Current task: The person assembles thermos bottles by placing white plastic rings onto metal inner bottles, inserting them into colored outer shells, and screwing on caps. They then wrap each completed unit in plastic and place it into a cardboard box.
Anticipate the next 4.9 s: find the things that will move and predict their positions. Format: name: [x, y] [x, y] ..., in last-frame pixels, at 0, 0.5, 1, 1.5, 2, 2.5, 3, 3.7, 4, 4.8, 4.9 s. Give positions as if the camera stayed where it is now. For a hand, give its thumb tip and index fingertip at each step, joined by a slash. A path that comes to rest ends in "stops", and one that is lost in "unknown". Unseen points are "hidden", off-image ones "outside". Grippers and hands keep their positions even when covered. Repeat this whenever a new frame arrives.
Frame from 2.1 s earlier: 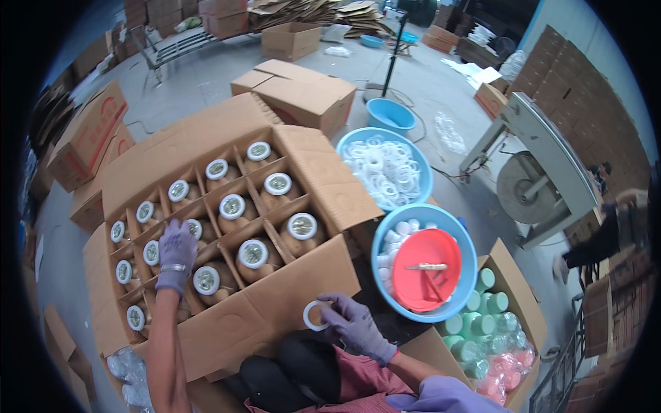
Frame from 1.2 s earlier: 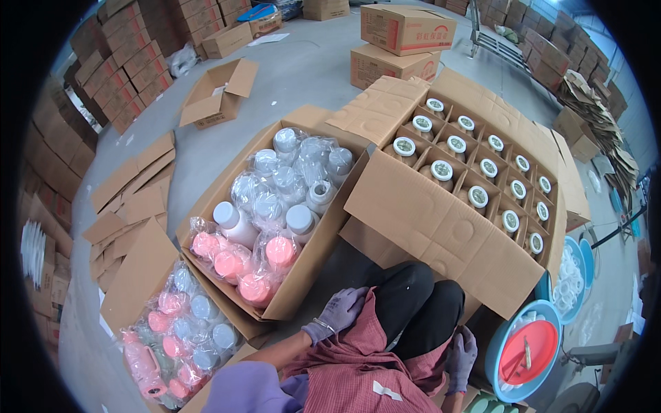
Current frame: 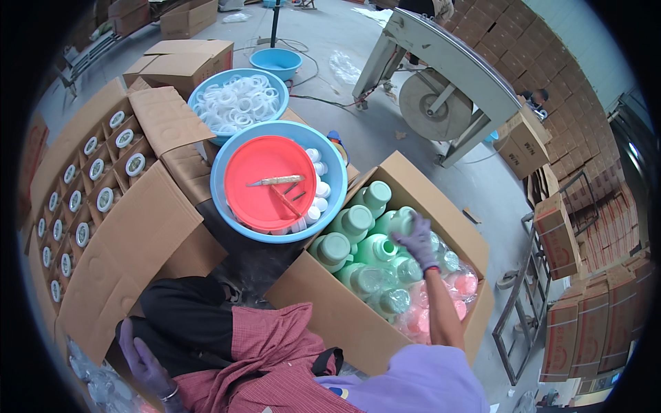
green thermos shell: [393, 224] [387, 247] [125, 280] [172, 380] [153, 364] [150, 363] [143, 365] [130, 347] stops
green cup cap: [408, 218] [408, 228] [248, 386] [100, 205] [92, 228] stops
green thermos base: hidden hidden [61, 242] [161, 351] [143, 320] [137, 321] [133, 322] [72, 272] [79, 264] [68, 241] [74, 256]
silver inner bottle: [107, 202] [107, 202] [107, 202] [107, 202] [107, 202] [107, 202] [107, 202] [107, 202] [121, 199] [62, 222] [66, 234]
left hand: [137, 338]/[128, 321] [192, 316]/[191, 295] [94, 286]/[104, 257] [123, 336]/[150, 329] [119, 346]/[127, 327] [111, 351]/[118, 330] [127, 346]/[116, 309] [68, 285]/[72, 280] [75, 281]/[74, 272] [107, 241]/[86, 218] [105, 252]/[93, 232]
right hand: [394, 236]/[411, 213] [420, 226]/[404, 223] [262, 403]/[206, 356] [96, 225]/[87, 176] [164, 316]/[145, 300] [164, 309]/[148, 287] [146, 321]/[133, 292] [104, 261]/[95, 229] [126, 208]/[112, 190] [97, 278]/[66, 258] [111, 311]/[88, 293]

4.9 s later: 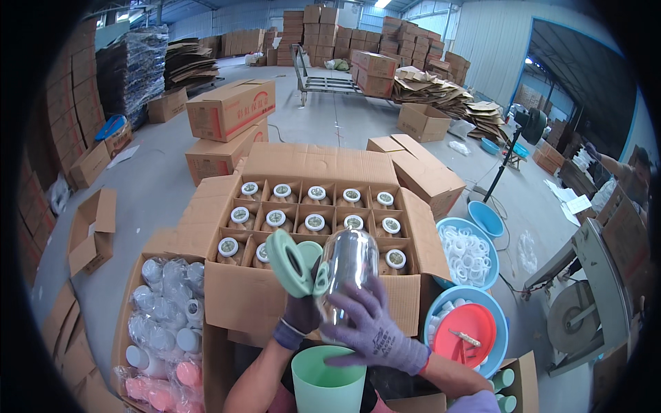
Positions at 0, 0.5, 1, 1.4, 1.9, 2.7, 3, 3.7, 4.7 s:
green thermos shell: [328, 384] [328, 402] [326, 401] [328, 411] outside outside [365, 396] [351, 376] [334, 408]
green thermos base: [290, 263] [278, 350] [329, 362] [322, 373] [317, 371] outside [407, 377] [406, 368] [338, 379]
silver inner bottle: [349, 277] [329, 375] hidden hidden hidden hidden hidden hidden hidden
left hand: [332, 295]/[326, 269] [279, 356]/[289, 344] [314, 381]/[321, 360] [334, 397]/[324, 378] [346, 382]/[326, 377] [328, 399]/[338, 403] [333, 399]/[337, 389] [332, 386]/[344, 374] [301, 409]/[302, 388]
right hand: [331, 351]/[326, 326] [327, 380]/[316, 363] [354, 348]/[338, 346] [327, 346]/[301, 354] [309, 358]/[292, 359] outside [398, 346]/[381, 355] [400, 332]/[374, 340] [341, 379]/[336, 353]

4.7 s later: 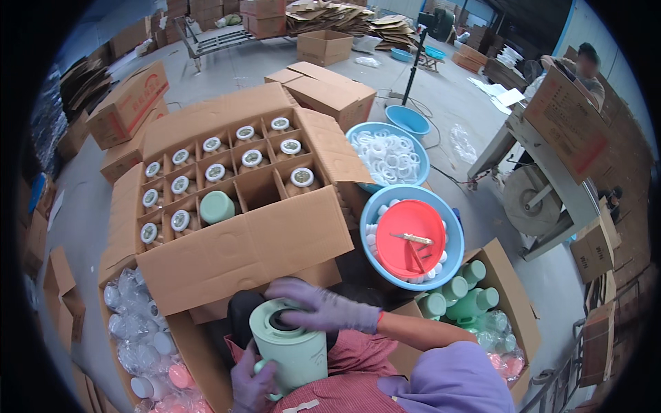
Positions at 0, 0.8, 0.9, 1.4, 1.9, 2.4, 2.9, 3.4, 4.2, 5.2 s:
green thermos shell: [294, 353] [287, 345] [281, 348] [249, 311] [229, 300] [180, 301] [177, 301] [270, 347] [275, 359] [275, 359]
green cup cap: [217, 208] [217, 208] [217, 208] [217, 208] [217, 208] [210, 208] [206, 277] [241, 291] [244, 318] [244, 318]
green thermos base: [284, 321] [276, 312] [266, 317] [188, 288] [176, 313] [149, 333] [146, 321] hidden hidden hidden
red plastic basin: [410, 239] [307, 150] [279, 160] stops
white stopper: hidden hidden hidden [399, 239] [293, 279] [223, 259] hidden hidden hidden hidden
clear plastic bag: hidden hidden hidden hidden hidden hidden hidden [110, 315] [100, 314] [225, 267]
left hand: [267, 365]/[263, 343] [261, 357]/[265, 352] [253, 358]/[258, 361] [212, 332]/[224, 338] [213, 337]/[225, 336] [181, 340]/[191, 322] [178, 336]/[187, 321] [252, 361]/[271, 353] [96, 314]/[89, 300] [228, 334]/[223, 316]
right hand: [286, 320]/[272, 294] [360, 158]/[355, 162] [325, 157]/[323, 162] [392, 247]/[401, 233] [276, 293]/[285, 258] [206, 220]/[208, 189] [222, 297]/[199, 248] [242, 265]/[232, 267] [206, 288]/[193, 264] [300, 296]/[302, 288]

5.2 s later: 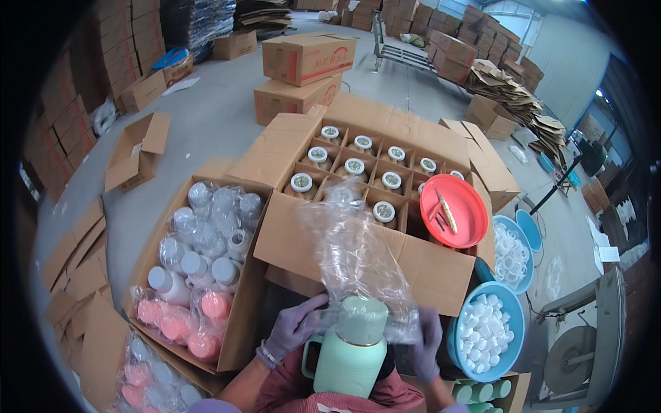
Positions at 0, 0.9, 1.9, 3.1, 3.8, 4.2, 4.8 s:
green thermos shell: [349, 361] [210, 337] [186, 295] stops
green cup cap: [362, 319] [156, 337] [180, 291] stops
clear plastic bag: [358, 263] [207, 340] [186, 295] stops
white thermos shell: [175, 289] [175, 289] [163, 287] hidden [316, 329] [336, 341] [341, 351]
white cup cap: [160, 279] [160, 279] [155, 282] [449, 209] [466, 222] stops
white thermos base: hidden hidden hidden hidden [328, 311] [343, 319] [345, 313]
left hand: [314, 316]/[321, 299] [214, 371]/[212, 364] [165, 280]/[153, 272] [160, 283]/[152, 276] [305, 292]/[322, 287] [316, 313]/[327, 296] [273, 316]/[292, 290]
right hand: [404, 325]/[410, 320] [279, 342]/[271, 330] [253, 309]/[249, 295] [429, 231]/[444, 210] [339, 329]/[345, 317] [357, 337]/[358, 317] [391, 316]/[391, 292]

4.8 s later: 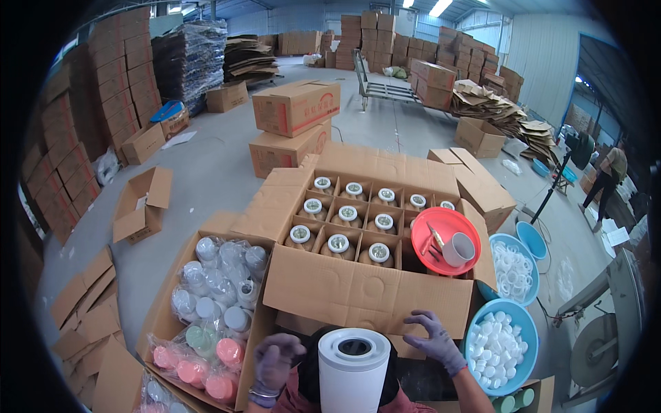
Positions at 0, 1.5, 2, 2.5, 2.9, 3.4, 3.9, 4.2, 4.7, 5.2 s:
silver inner bottle: [377, 258] [351, 287] [345, 351] [348, 361] [339, 363] [330, 364] [325, 358] [320, 363] [314, 370] [312, 369]
white thermos shell: [352, 382] [352, 382] [352, 382] [352, 382] [352, 383] [305, 366] [308, 360] [325, 358] [430, 252] [415, 207]
white thermos base: [354, 348] [297, 275] [301, 335] [308, 296] [361, 240] [352, 238] stops
left hand: [286, 353]/[302, 330] [344, 302]/[333, 272] [322, 353]/[325, 337] [294, 305]/[299, 293] [360, 383]/[366, 347] [276, 377]/[282, 364] [295, 374]/[283, 352] [293, 371]/[287, 350] [268, 352]/[294, 347] [257, 353]/[295, 351]
right hand: [397, 347]/[396, 325] [358, 332]/[357, 301] [357, 354]/[349, 327] [331, 333]/[327, 304] [359, 253]/[367, 227] [373, 408]/[359, 339] [322, 384]/[335, 331] [343, 381]/[354, 323] [489, 260]/[488, 241] [483, 192]/[474, 181]

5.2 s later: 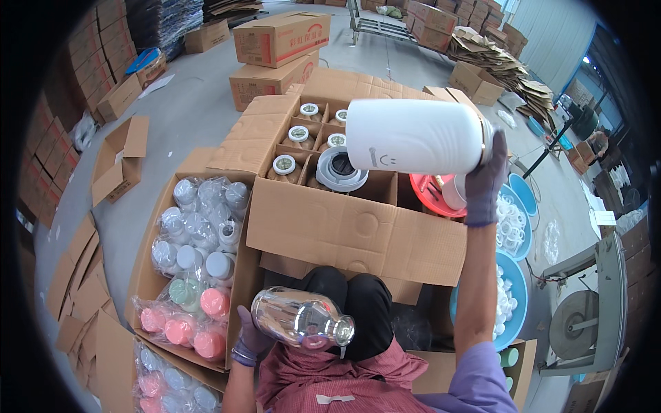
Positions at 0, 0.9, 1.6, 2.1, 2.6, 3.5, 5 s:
silver inner bottle: [299, 318] [297, 326] [277, 300] [282, 294] [285, 270] [301, 274] [348, 216]
white thermos shell: [416, 137] [388, 123] [397, 126] [397, 126] [397, 126] [397, 126] [317, 256]
left hand: [241, 305]/[280, 298] [240, 315]/[275, 312] [259, 307]/[263, 293] [274, 300]/[265, 288] [255, 292]/[272, 270] [247, 297]/[268, 277] [268, 276]/[309, 264]
right hand: [496, 132]/[484, 119] [383, 77]/[395, 63] [354, 209]/[352, 208] [353, 213]/[351, 213] [364, 239]/[348, 227] [353, 243]/[343, 222] [337, 258]/[316, 178]

